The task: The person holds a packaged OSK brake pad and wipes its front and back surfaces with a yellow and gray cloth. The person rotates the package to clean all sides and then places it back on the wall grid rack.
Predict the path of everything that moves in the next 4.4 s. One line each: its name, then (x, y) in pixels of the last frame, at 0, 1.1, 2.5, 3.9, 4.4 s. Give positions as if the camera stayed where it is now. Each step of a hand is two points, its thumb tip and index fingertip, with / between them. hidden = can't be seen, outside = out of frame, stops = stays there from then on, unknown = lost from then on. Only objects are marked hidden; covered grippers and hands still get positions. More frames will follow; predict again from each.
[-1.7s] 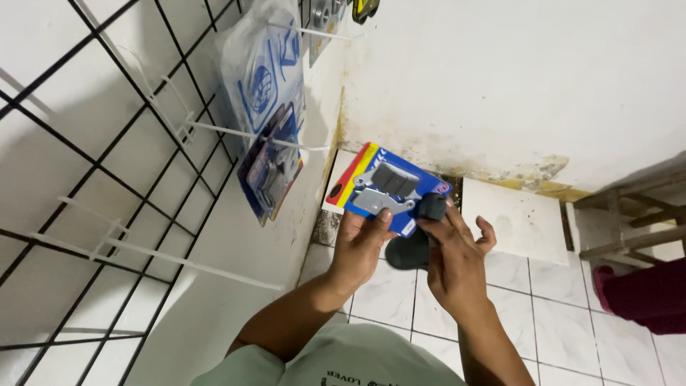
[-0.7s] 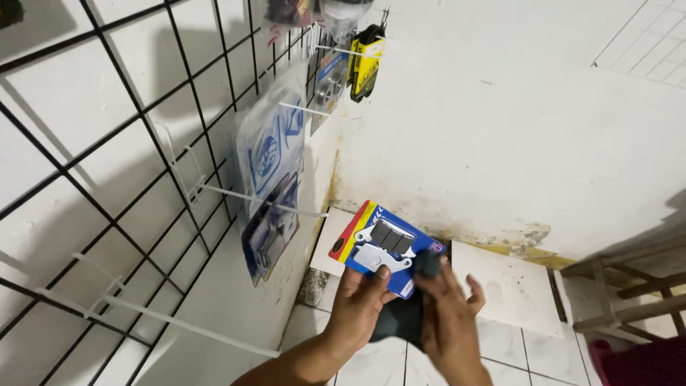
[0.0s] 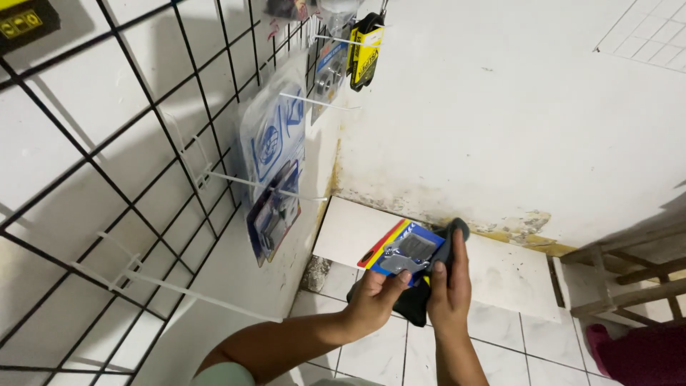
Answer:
OSK brake pad package: (404, 253) (419, 277) (413, 254) (403, 238) (424, 255)
yellow and gray cloth: (429, 277) (407, 329) (405, 270) (398, 284) (414, 294)
left hand: (406, 277)/(414, 258) (404, 273)/(423, 274) (371, 229)/(416, 231) (346, 223)/(390, 207) (358, 234)/(422, 234)
right hand: (439, 264)/(456, 234) (439, 285)/(434, 275) (375, 285)/(400, 229) (371, 315)/(376, 274) (382, 290)/(390, 241)

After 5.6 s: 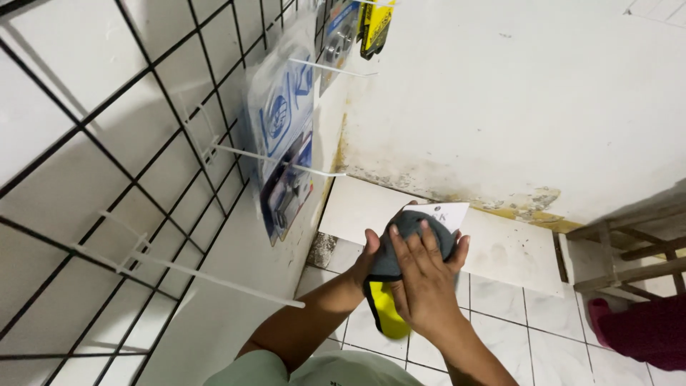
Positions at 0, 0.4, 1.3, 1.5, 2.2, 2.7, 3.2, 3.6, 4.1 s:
OSK brake pad package: (424, 244) (424, 248) (422, 247) (419, 248) (422, 244) (397, 233) (407, 246) (393, 234) (395, 235)
yellow and gray cloth: (404, 266) (422, 268) (418, 275) (417, 267) (413, 265) (404, 270) (426, 266) (403, 267) (403, 283)
left hand: (371, 231)/(415, 205) (386, 244)/(416, 212) (388, 244)/(413, 218) (381, 243)/(408, 214) (385, 237)/(414, 218) (354, 227)/(380, 195) (375, 234)/(405, 208) (355, 231)/(380, 200) (354, 228)/(380, 194)
right hand: (390, 279)/(394, 231) (412, 268)/(429, 221) (402, 269)/(425, 226) (408, 277)/(420, 225) (392, 280)/(399, 233) (399, 283)/(409, 241) (425, 261)/(441, 214) (397, 286)/(406, 247) (398, 301)/(406, 263)

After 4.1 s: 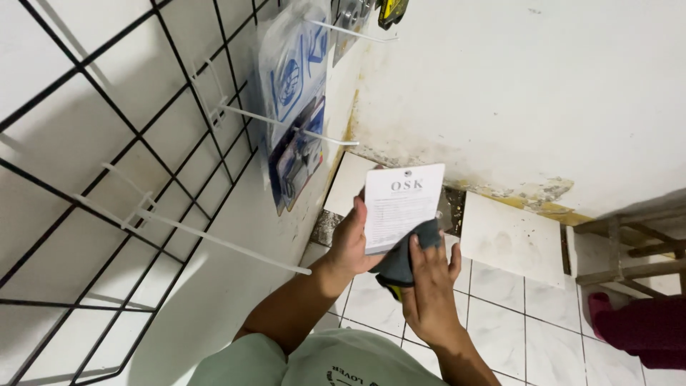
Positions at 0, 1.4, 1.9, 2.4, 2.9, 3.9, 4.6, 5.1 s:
OSK brake pad package: (402, 210) (431, 203) (435, 204) (430, 217) (424, 223) (408, 222) (399, 215) (401, 201)
yellow and gray cloth: (407, 258) (414, 260) (425, 261) (423, 261) (410, 266) (410, 262) (404, 256) (391, 255)
left hand: (360, 201)/(388, 168) (372, 187)/(418, 167) (377, 184)/(424, 167) (391, 208)/(418, 182) (396, 229)/(415, 196) (374, 236)/(394, 204) (364, 226)/(383, 192) (363, 201)/(402, 180)
right hand: (402, 276)/(411, 239) (403, 283)/(424, 244) (415, 276)/(434, 239) (420, 274)/(432, 237) (403, 284)/(406, 246) (422, 262)/(427, 225) (418, 254)/(422, 219) (388, 270)/(386, 234)

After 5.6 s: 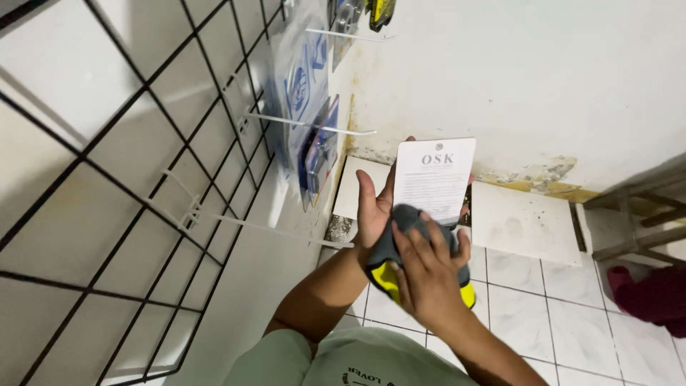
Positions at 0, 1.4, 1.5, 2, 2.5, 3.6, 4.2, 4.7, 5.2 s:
OSK brake pad package: (431, 188) (421, 169) (426, 172) (427, 176) (434, 193) (459, 221) (455, 226) (443, 230) (446, 214)
yellow and gray cloth: (416, 257) (422, 231) (425, 227) (427, 239) (451, 235) (452, 239) (465, 241) (493, 245) (459, 250)
left hand: (355, 171)/(408, 144) (377, 158)/(400, 133) (382, 158)/(400, 136) (392, 175)/(411, 139) (399, 191)/(418, 153) (422, 230)/(459, 206) (460, 257)/(457, 197) (427, 237)/(426, 189) (418, 219)/(412, 181)
right hand: (389, 261)/(390, 225) (421, 242)/(422, 208) (406, 250)/(406, 217) (427, 251)/(428, 217) (447, 256)/(459, 222) (429, 249)/(431, 210) (481, 206)/(465, 184) (517, 183)/(506, 183) (476, 206)/(479, 189)

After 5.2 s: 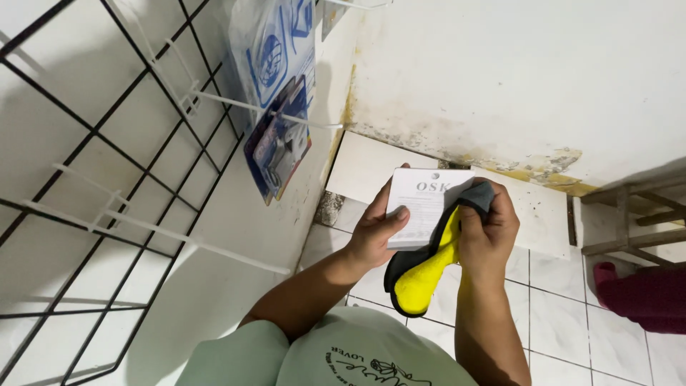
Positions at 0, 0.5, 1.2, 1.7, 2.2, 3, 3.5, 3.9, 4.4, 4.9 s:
OSK brake pad package: (428, 209) (411, 182) (423, 216) (434, 214) (426, 220) (432, 225) (413, 221) (400, 216) (391, 194) (401, 206)
yellow and gray cloth: (437, 249) (439, 264) (424, 254) (474, 221) (423, 242) (438, 246) (482, 212) (424, 217) (443, 230) (426, 203)
left hand: (397, 213)/(396, 169) (394, 184)/(382, 144) (419, 230)/(419, 186) (405, 227)/(429, 201) (391, 232)/(418, 216) (406, 234)/(422, 220) (395, 234)/(404, 212) (392, 227)/(403, 204) (377, 207)/(380, 190) (397, 216)/(408, 190)
right hand: (461, 203)/(467, 186) (468, 234)/(483, 221) (440, 228)/(451, 221) (487, 216)/(495, 199) (448, 221)/(440, 214) (452, 223)/(457, 218) (498, 205)/(504, 181) (422, 212)/(412, 185) (464, 212)/(452, 184) (427, 194)/(410, 164)

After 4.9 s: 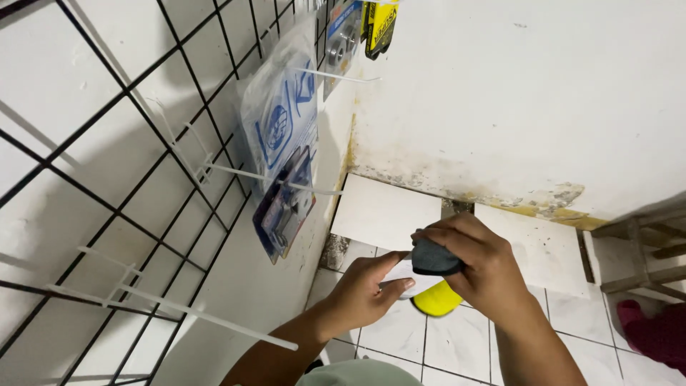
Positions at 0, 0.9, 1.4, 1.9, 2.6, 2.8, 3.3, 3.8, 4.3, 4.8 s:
OSK brake pad package: (413, 274) (406, 260) (412, 257) (408, 247) (415, 281) (405, 268) (396, 251) (432, 283) (403, 274) (405, 276)
yellow and gray cloth: (437, 273) (453, 282) (430, 290) (424, 322) (442, 298) (429, 307) (413, 333) (465, 307) (430, 307) (433, 314)
left hand: (409, 285)/(418, 258) (406, 273)/(403, 250) (411, 269)/(405, 244) (413, 258)/(402, 233) (414, 291)/(409, 268) (408, 280)/(400, 255) (401, 264)/(387, 236) (406, 290)/(401, 261) (390, 280)/(381, 262) (389, 283)/(381, 267)
right hand: (438, 263)/(419, 235) (463, 250)/(462, 247) (439, 264)/(441, 264) (429, 297)/(433, 298) (448, 268)/(455, 266) (434, 279)/(441, 277) (424, 302)/(429, 298) (478, 279)/(483, 275) (441, 284)/(461, 280) (442, 292)/(462, 293)

